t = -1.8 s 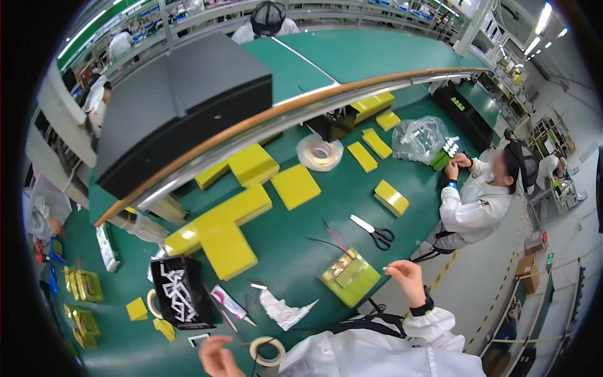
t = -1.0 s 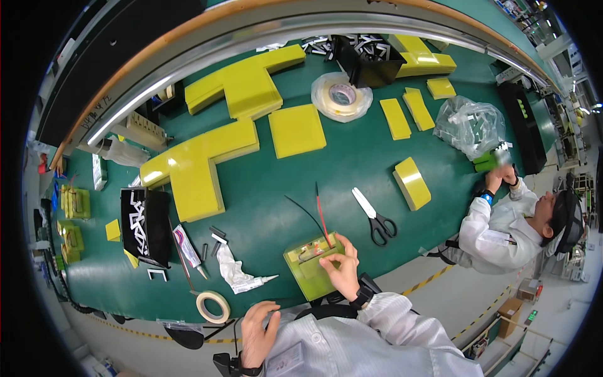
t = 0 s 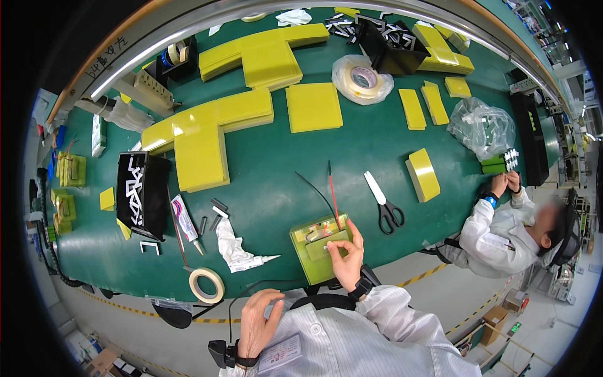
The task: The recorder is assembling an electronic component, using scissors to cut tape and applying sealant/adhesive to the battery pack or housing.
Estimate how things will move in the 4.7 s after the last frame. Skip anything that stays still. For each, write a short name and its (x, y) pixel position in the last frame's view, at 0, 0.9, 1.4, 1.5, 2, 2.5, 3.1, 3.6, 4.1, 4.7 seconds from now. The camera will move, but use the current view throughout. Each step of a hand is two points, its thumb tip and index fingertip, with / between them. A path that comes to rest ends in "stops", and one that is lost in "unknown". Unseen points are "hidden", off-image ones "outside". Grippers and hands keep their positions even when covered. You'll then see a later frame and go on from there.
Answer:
left hand: (281, 304)/(280, 298) (283, 305)/(283, 299) (278, 297)/(279, 295) (276, 302)/(276, 301) (303, 318)/(302, 318) (303, 312)/(302, 312) (299, 294)/(298, 293) (295, 291)/(293, 288) (261, 329)/(261, 328) (292, 243)/(295, 236)
right hand: (329, 245)/(332, 246) (326, 246)/(332, 246) (343, 245)/(347, 242) (355, 248)/(360, 243) (384, 248)/(389, 244) (379, 254)/(383, 251) (373, 252)/(381, 249) (371, 242)/(375, 241) (372, 236)/(375, 236) (356, 248)/(354, 244)

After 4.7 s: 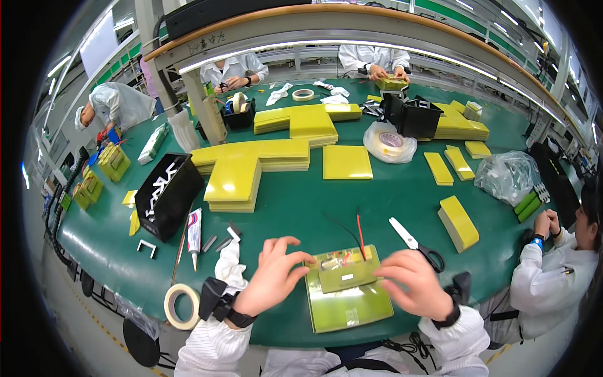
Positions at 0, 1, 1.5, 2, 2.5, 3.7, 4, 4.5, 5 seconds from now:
left hand: (304, 274)/(309, 265) (317, 281)/(317, 271) (308, 278)/(310, 270) (315, 281)/(317, 273) (320, 281)/(321, 274) (300, 285)/(313, 277) (304, 289)/(322, 280) (311, 285)/(317, 276) (306, 285)/(315, 277)
right hand: (385, 285)/(382, 277) (367, 274)/(364, 265) (339, 290)/(335, 269) (335, 275)/(337, 269) (340, 274)/(335, 270) (329, 268)/(332, 264) (331, 271)/(334, 263) (334, 266)/(331, 257) (329, 263)/(335, 252)

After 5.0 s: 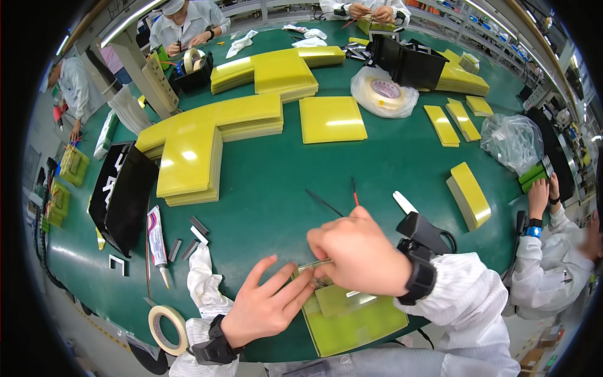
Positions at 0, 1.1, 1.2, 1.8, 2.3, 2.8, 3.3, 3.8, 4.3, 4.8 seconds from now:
black-handled scissors: (408, 206) (408, 206) (408, 206) (408, 206) (408, 206) (408, 206) (408, 206) (426, 215) (443, 292) (296, 368)
piece of clear tape: hidden (242, 355) (242, 355) (236, 350) (228, 340) (231, 343) (235, 345) (239, 348) (244, 352) (248, 356)
left hand: (296, 295)/(306, 285) outside outside/(219, 376) (235, 353)/(242, 356) (219, 341)/(227, 345) (213, 341)/(220, 344) (214, 347)/(220, 352) (232, 352)/(241, 357) (241, 357)/(250, 361) (246, 356)/(254, 360)
right hand: (321, 267)/(328, 256) (420, 250)/(423, 253) (415, 303)/(417, 305) (263, 364)/(245, 356) (257, 366)/(248, 357) (245, 364)/(229, 349) outside (444, 236)/(444, 219) (443, 350)/(430, 305) outside/(317, 374)

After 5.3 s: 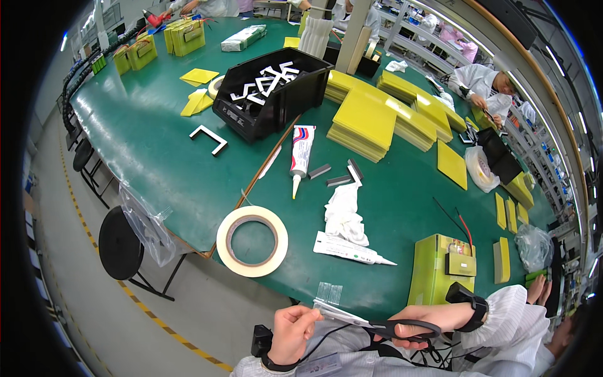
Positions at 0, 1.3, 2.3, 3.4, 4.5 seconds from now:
black-handled scissors: (371, 326) (369, 320) (367, 322) (484, 285) (487, 282)
piece of clear tape: (322, 309) (319, 312) (317, 315) hidden (440, 240)
left hand: (316, 311)/(319, 319) (311, 311)/(305, 323) (305, 315)/(298, 327) (355, 327)/(370, 313) (431, 244)/(432, 237)
right hand: (396, 330)/(376, 343) (395, 316)/(383, 345) (389, 325)/(411, 338) (480, 307)/(493, 289) (448, 245)/(446, 245)

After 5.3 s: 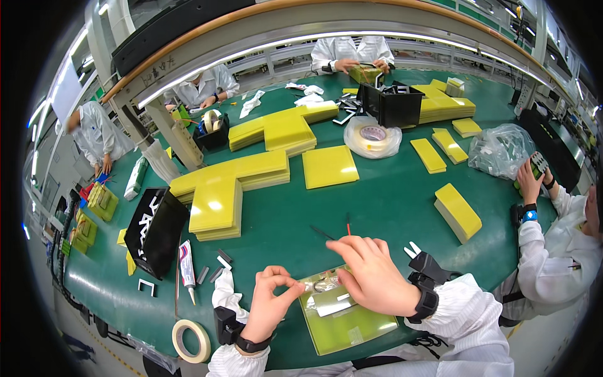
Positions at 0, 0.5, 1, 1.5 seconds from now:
left hand: (304, 289)/(300, 289) (309, 290)/(303, 289) (309, 288)/(299, 292) (307, 301)/(313, 285)
right hand: (338, 278)/(329, 252) (327, 303)/(323, 286) (323, 320)/(322, 286) (324, 319)/(331, 286)

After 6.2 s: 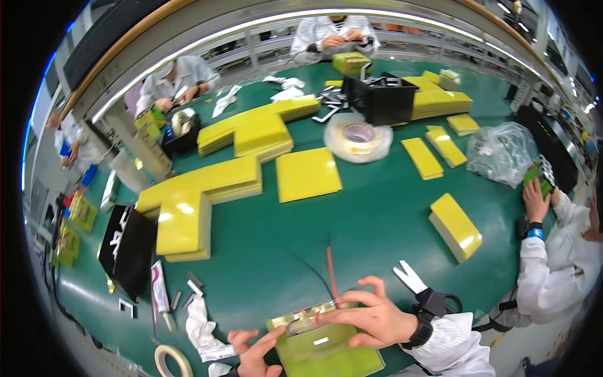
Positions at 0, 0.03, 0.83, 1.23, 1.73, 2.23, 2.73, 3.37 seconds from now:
left hand: (285, 367)/(272, 335) (286, 365)/(275, 336) (290, 376)/(296, 353) (259, 350)/(254, 350) (252, 336)/(249, 343) (266, 326)/(261, 335) (263, 322)/(260, 333) (261, 323)/(258, 335)
right hand: (341, 347)/(323, 316) (339, 349)/(322, 319) (344, 333)/(350, 328) (371, 296)/(369, 298) unknown

